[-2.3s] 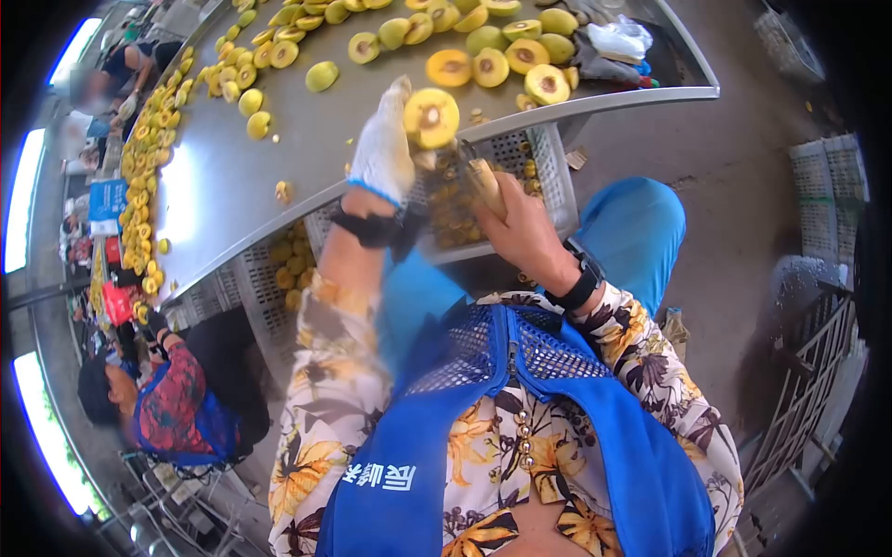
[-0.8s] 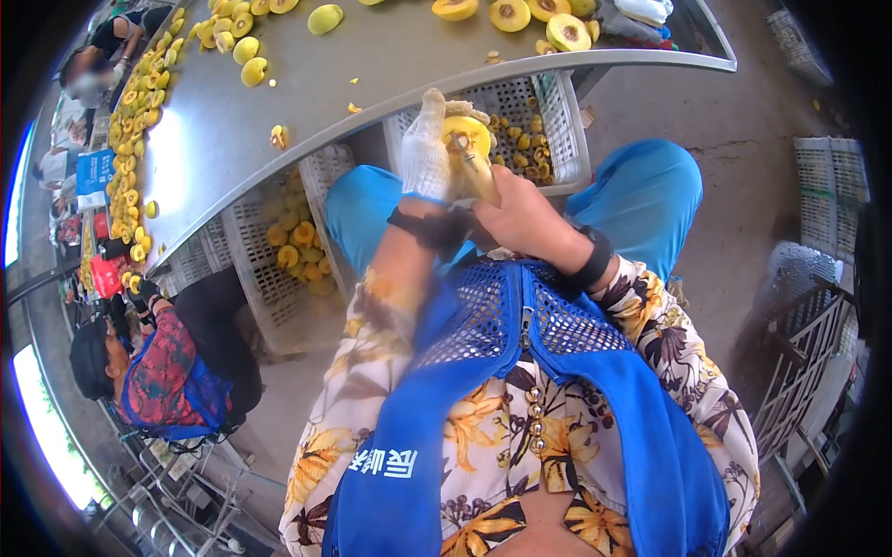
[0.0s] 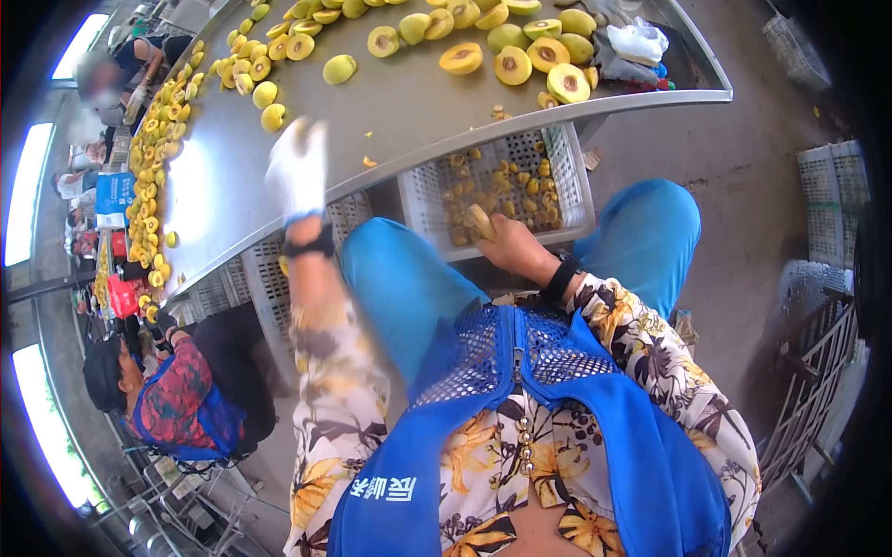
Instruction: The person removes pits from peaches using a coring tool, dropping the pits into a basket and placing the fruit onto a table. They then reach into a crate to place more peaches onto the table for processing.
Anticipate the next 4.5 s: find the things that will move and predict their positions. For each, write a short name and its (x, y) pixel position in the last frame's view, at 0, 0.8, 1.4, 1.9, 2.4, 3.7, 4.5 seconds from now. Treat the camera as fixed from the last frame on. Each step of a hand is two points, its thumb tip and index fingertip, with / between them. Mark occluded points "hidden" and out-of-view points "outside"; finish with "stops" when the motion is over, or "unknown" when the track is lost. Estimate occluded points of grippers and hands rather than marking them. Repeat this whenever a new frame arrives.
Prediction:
wooden-handled coring tool: (481, 221) (498, 146) (462, 202) (464, 218) (464, 231) (558, 178) (490, 205)
yellow peach half: (461, 58) (455, 155) (438, 179) (446, 188) (451, 194) hidden hidden
yellow peach half: (513, 65) (513, 65) (513, 65) (513, 65) (513, 65) (521, 76) (459, 182)
left hand: (319, 129)/(301, 126) (463, 168)/(432, 109) (403, 154)/(428, 151) (402, 141)/(450, 159) (415, 162)/(444, 171) (525, 71)/(508, 53) (425, 157)/(455, 156)
right hand: (482, 239)/(488, 231) (478, 163)/(472, 167) (470, 227)/(480, 210) (472, 243)/(483, 232) (469, 254)/(474, 245) (545, 193)/(550, 187) (496, 231)/(505, 209)

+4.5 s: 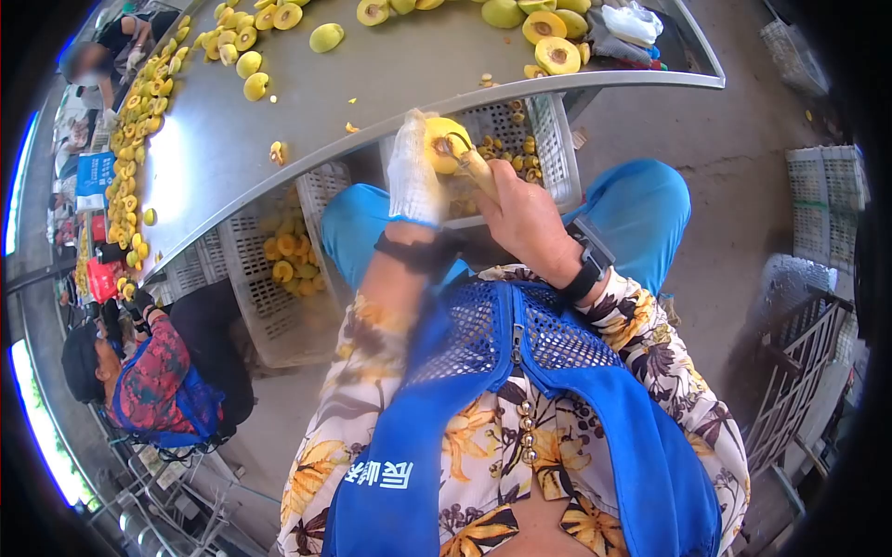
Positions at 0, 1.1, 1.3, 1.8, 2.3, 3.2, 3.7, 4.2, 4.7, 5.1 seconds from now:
wooden-handled coring tool: (477, 168) (455, 205) (461, 194) (465, 200) (467, 203) (483, 169) (535, 173) (562, 106) (496, 175) (492, 191)
yellow peach half: (445, 145) (445, 168) (441, 158) (454, 165) (455, 165) (272, 230) hidden hidden hidden hidden
yellow peach half: (556, 56) (556, 56) (556, 56) (556, 56) (556, 56) (556, 56) (575, 60) (521, 93) (444, 172) (459, 184)
left hand: (410, 118)/(441, 119) (398, 112)/(452, 135) (375, 107)/(450, 119) (422, 103)/(464, 131) (407, 112)/(462, 136) (244, 180)/(236, 183) (585, 61)/(566, 42) (515, 91)/(503, 64) (427, 151)/(446, 147) (454, 157)/(462, 152)
right hand: (482, 195)/(492, 173) (455, 233)/(466, 216) (455, 227)/(461, 215) (459, 221)/(459, 217) (469, 235)/(459, 230) (473, 187)/(494, 180) (531, 190)/(540, 184) (531, 126)/(538, 106) (508, 158)/(480, 196) (500, 173)/(486, 221)

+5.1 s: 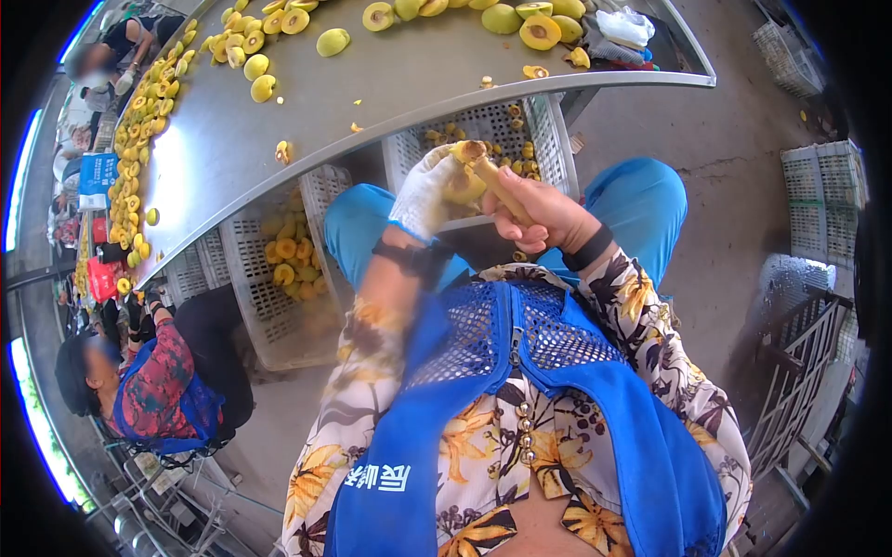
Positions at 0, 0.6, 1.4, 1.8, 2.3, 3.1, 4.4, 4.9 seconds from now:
wooden-handled coring tool: (495, 184) (503, 161) (470, 193) (465, 195) (470, 200) (473, 202) (468, 199) (493, 171)
yellow peach half: (463, 178) (454, 168) (457, 172) (456, 172) (460, 170) (464, 174) (388, 154) hidden
left hand: (458, 151)/(466, 148) (426, 139)/(453, 146) (436, 131)/(461, 148) (421, 131)/(452, 149) (428, 126)/(462, 148) (450, 129)/(465, 150) (337, 144)/(377, 133) (445, 20)/(422, 4)
right hand: (503, 166)/(490, 213) (494, 174)/(515, 183) (479, 218)/(490, 210) (475, 221)/(484, 215) (475, 224)/(478, 216) (474, 237)/(474, 231) (472, 238)/(459, 231) (487, 190)/(497, 188)

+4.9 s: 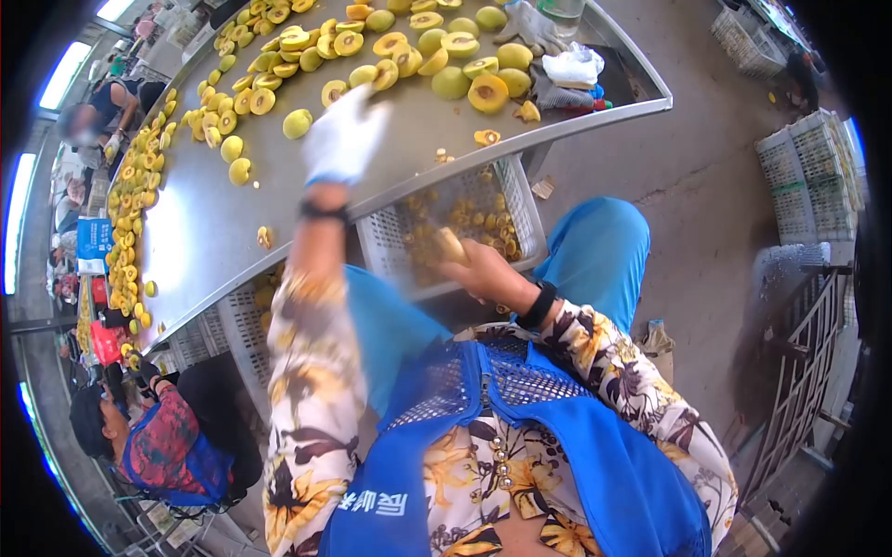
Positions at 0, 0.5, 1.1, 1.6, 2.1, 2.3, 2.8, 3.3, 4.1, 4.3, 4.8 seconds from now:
wooden-handled coring tool: (450, 246) (535, 186) (427, 241) (422, 265) (418, 274) (415, 281) (409, 267) (432, 267) (460, 200) (456, 208) hidden
yellow peach half: (488, 93) (485, 119) (402, 247) (405, 253) (397, 254) (402, 258) (393, 230) (289, 249) hidden hidden hidden
yellow-green peach half: (481, 67) (481, 67) (481, 67) (481, 67) (481, 67) (481, 67) (481, 67) (481, 67) (490, 58) (467, 83) hidden
left hand: (384, 109)/(363, 92) (495, 137)/(486, 91) (370, 229)/(393, 226) (379, 233)/(393, 227) (368, 224)/(394, 230) (374, 230)/(398, 235) (350, 196)/(394, 210) (242, 246)/(266, 231) (534, 62)/(530, 48) (475, 83)/(474, 71) outside
right hand: (445, 267)/(457, 261) (517, 203)/(521, 190) (419, 251)/(431, 231) (434, 288)/(440, 275) (423, 295)/(430, 284) (423, 302)/(429, 290) (410, 297)/(409, 285) (433, 290)/(438, 282) (461, 214)/(474, 206) (462, 222)/(470, 215) (473, 238)/(465, 227)

